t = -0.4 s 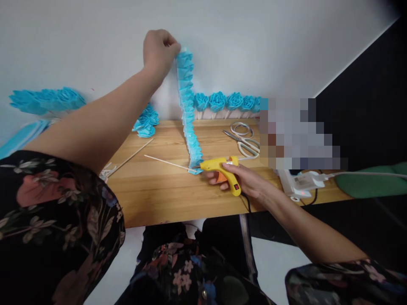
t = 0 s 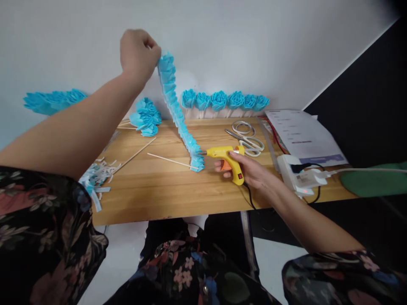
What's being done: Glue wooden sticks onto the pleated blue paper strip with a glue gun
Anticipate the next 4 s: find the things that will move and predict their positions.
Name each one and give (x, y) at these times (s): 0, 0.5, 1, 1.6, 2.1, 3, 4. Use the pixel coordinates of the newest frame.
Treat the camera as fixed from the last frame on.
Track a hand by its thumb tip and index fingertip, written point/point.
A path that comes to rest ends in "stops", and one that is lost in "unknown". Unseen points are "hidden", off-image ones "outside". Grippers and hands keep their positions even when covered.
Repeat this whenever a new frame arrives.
yellow hot glue gun: (226, 155) (231, 153) (236, 144) (215, 132) (214, 148) (212, 153) (209, 154)
pleated blue paper strip: (176, 114) (177, 130) (183, 135) stops
thin wooden stick: (170, 160) (169, 162) (169, 162) (170, 165) (166, 166) stops
left hand: (156, 55)/(157, 58) (148, 93)/(149, 92) (165, 122)/(169, 119) (176, 163)/(174, 166) stops
right hand: (223, 152)/(217, 155) (229, 150)/(223, 153) (235, 140)/(230, 145) (211, 135)/(212, 138) (212, 150)/(209, 155) (211, 158)/(210, 163) (206, 161)/(203, 160)

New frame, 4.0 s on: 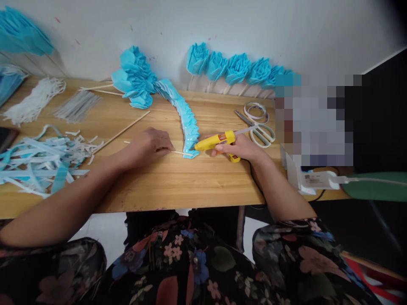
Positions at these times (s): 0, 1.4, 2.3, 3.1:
yellow hot glue gun: (216, 141) (236, 107) (220, 129) (219, 135)
right hand: (213, 149)/(207, 147) (230, 124)/(229, 110) (222, 144)/(219, 143) (222, 147)/(218, 148)

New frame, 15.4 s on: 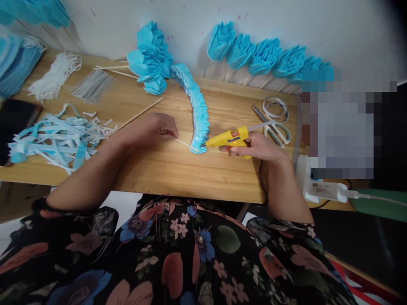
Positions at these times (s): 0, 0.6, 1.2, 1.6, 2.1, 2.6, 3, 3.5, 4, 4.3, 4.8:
right hand: (228, 153)/(223, 150) (228, 152)/(224, 149) (229, 151)/(223, 150) (229, 151)/(224, 149) (231, 145)/(239, 149) (269, 101)/(265, 96) (262, 79)/(275, 61) (259, 68)/(264, 77) (265, 68)/(264, 78) (273, 55)/(282, 51) (237, 61)/(250, 53)

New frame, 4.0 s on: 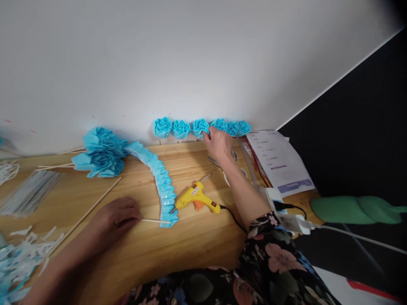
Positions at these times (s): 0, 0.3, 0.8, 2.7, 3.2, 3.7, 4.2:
thin wooden stick: (137, 219) (136, 219) (137, 219) (142, 221) (135, 223) (134, 221) (126, 231)
left hand: (139, 214)/(138, 224) (138, 214)/(138, 224) (138, 213)/(138, 224) (141, 216)/(139, 224) (140, 217)/(140, 222) (139, 217)/(140, 222) (110, 210)/(113, 209)
right hand: (204, 133)/(207, 136) (203, 130)/(209, 123) (180, 135)/(189, 125) unknown

